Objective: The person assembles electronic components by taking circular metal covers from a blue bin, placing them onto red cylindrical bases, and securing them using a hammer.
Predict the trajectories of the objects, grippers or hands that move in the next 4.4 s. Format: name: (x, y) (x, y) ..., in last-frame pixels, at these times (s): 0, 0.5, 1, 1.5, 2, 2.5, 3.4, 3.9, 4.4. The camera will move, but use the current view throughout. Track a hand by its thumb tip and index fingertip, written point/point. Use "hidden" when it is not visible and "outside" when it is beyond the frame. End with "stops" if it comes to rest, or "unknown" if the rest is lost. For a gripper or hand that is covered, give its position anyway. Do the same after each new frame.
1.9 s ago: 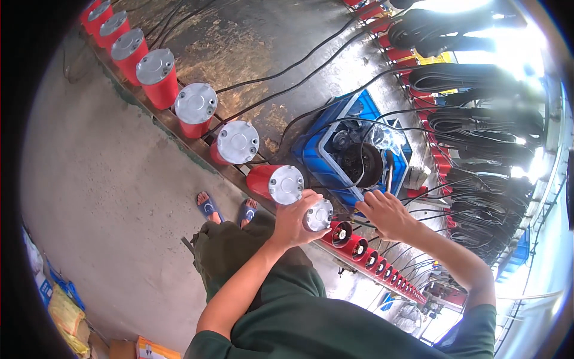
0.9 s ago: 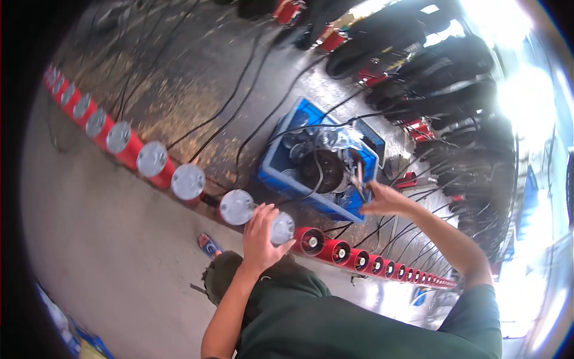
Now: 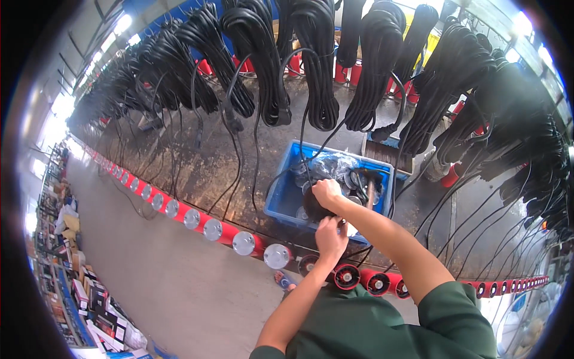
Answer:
round silver metal cover: hidden (289, 234) (312, 240) (288, 244) (273, 251) (271, 256) (268, 274) (270, 277) (277, 277)
left hand: (345, 223)/(342, 219) (271, 223)/(293, 217) (311, 254)/(316, 222) (295, 255)/(276, 228) (250, 249)/(265, 238) (249, 254)/(262, 243) (252, 272)/(260, 260) (258, 274)/(262, 261) (265, 273)/(271, 262)
right hand: (319, 193)/(320, 194) (328, 187)/(327, 182) (322, 228)/(320, 220) (309, 245)/(313, 234) (332, 199)/(332, 199) (331, 203)/(332, 204) (318, 273)/(318, 270) (316, 274)/(311, 263) (314, 274)/(311, 264)

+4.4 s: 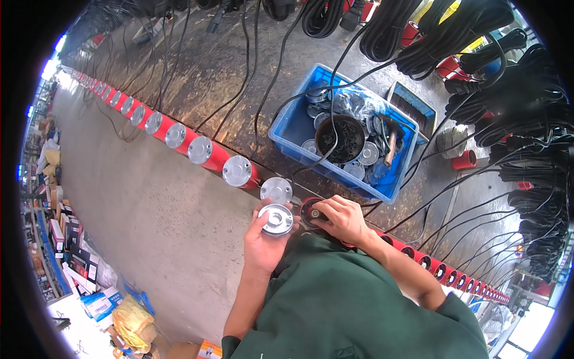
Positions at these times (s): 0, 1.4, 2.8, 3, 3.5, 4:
round silver metal cover: (275, 220) (317, 216) (317, 214) (317, 215) (325, 222) (325, 225)
left hand: (262, 213)/(271, 199) (323, 232)/(304, 195) (318, 233)/(316, 211) (320, 233)/(315, 208) (326, 228)/(312, 201) (327, 227)/(320, 208)
right hand: (316, 222)/(316, 209) (330, 215)/(332, 208) (336, 215)/(332, 207) (327, 204)/(330, 195) (318, 190)/(318, 188) (317, 194)/(314, 191)

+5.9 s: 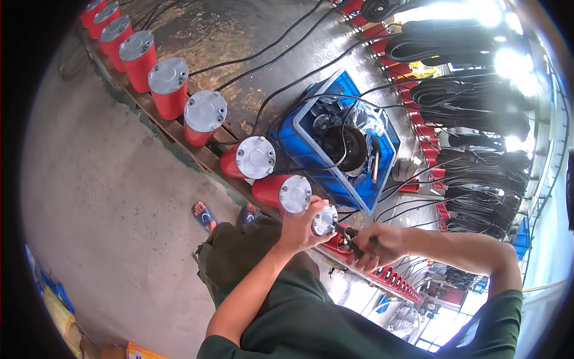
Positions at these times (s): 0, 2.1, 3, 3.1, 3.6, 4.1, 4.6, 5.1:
dark-handled pliers: (350, 239) (353, 220) (347, 219) (347, 221) (346, 208) (333, 223) (404, 226) (404, 226)
left hand: (332, 231)/(325, 203) (334, 231)/(328, 201) (334, 232)/(328, 201) (334, 231)/(328, 202) (334, 232)/(327, 203) (330, 232)/(325, 201) (307, 213)/(311, 200) (393, 188)/(389, 150)
right hand: (360, 254)/(358, 255) (363, 252)/(358, 245) (357, 256)/(352, 247) (355, 258)/(349, 250) (368, 234)/(364, 224) (343, 261)/(345, 257) (368, 196)/(388, 185) (393, 215)/(406, 219)

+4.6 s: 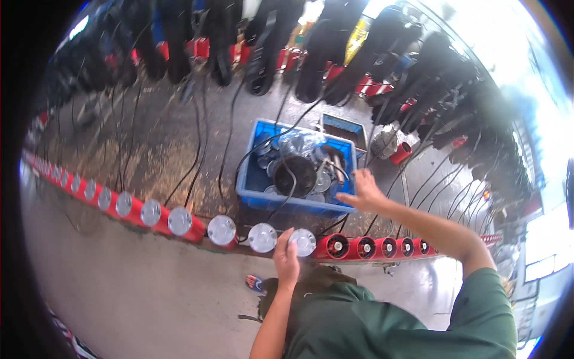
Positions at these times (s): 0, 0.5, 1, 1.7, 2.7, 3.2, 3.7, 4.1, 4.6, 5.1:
round silver metal cover: hidden hidden hidden hidden hidden (413, 209) (393, 220) (403, 225) (428, 228) (412, 233)
blue plastic bin: (298, 168) (298, 168) (298, 168) (356, 191) (400, 190) stops
left hand: (293, 243)/(292, 231) (357, 175)/(328, 149) (383, 215)/(382, 219) (386, 221)/(385, 224) (402, 211)/(404, 197) (415, 214)/(412, 200) (399, 229)/(388, 213) (396, 221)/(398, 212) (429, 236)/(424, 215) (417, 240)/(402, 222)
right hand: (337, 198)/(355, 175) (395, 189)/(413, 183) (384, 185)/(372, 174) (392, 184)/(383, 191) (424, 206)/(431, 200) (415, 186)/(412, 185) (377, 191)/(374, 192) (415, 195)/(414, 193) (430, 217)/(429, 213) (412, 236)/(412, 233)

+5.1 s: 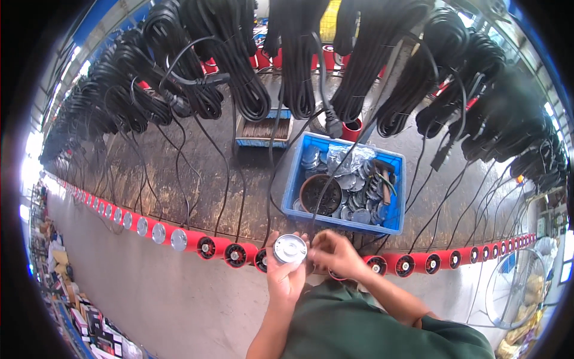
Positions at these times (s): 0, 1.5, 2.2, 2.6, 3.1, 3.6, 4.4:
round silver metal cover: (290, 250) (185, 267) (189, 266) (189, 265) (215, 249) stops
left hand: (297, 261)/(276, 232) (179, 267)/(180, 254) (184, 266)/(185, 253) (185, 265)/(187, 252) (212, 271)/(198, 253) (222, 260)/(199, 236) (221, 261)/(209, 243)
right hand: (310, 251)/(316, 247) (219, 250)/(216, 242) (219, 253)/(211, 243) (214, 256)/(206, 241) (220, 250)/(225, 242) (220, 246)/(226, 241) (230, 249)/(230, 241)

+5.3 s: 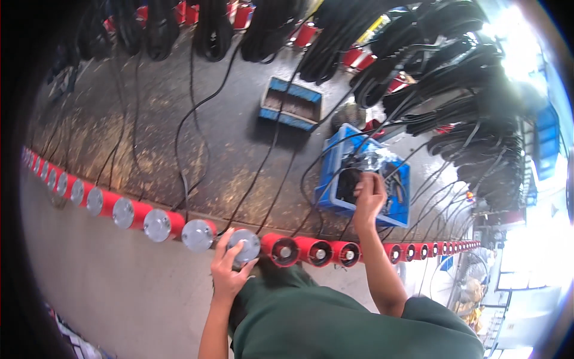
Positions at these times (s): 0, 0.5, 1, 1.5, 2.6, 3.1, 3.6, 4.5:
round silver metal cover: (243, 246) (242, 246) (244, 244) (252, 240) (254, 239) stops
hammer with wooden handle: hidden (402, 186) (438, 208) (263, 265) (236, 279) (230, 279) (207, 287) (196, 296)
left hand: (255, 261)/(242, 244) (267, 262)/(229, 230) (268, 258)/(232, 225) (274, 253)/(241, 223) (275, 250)/(242, 222) stops
right hand: (366, 175)/(361, 177) (391, 193)/(396, 197) (408, 219)/(416, 212) (288, 263)/(293, 256) (285, 261)/(287, 253) (281, 257)/(286, 250) (283, 257)/(287, 250) (285, 263)/(290, 256)

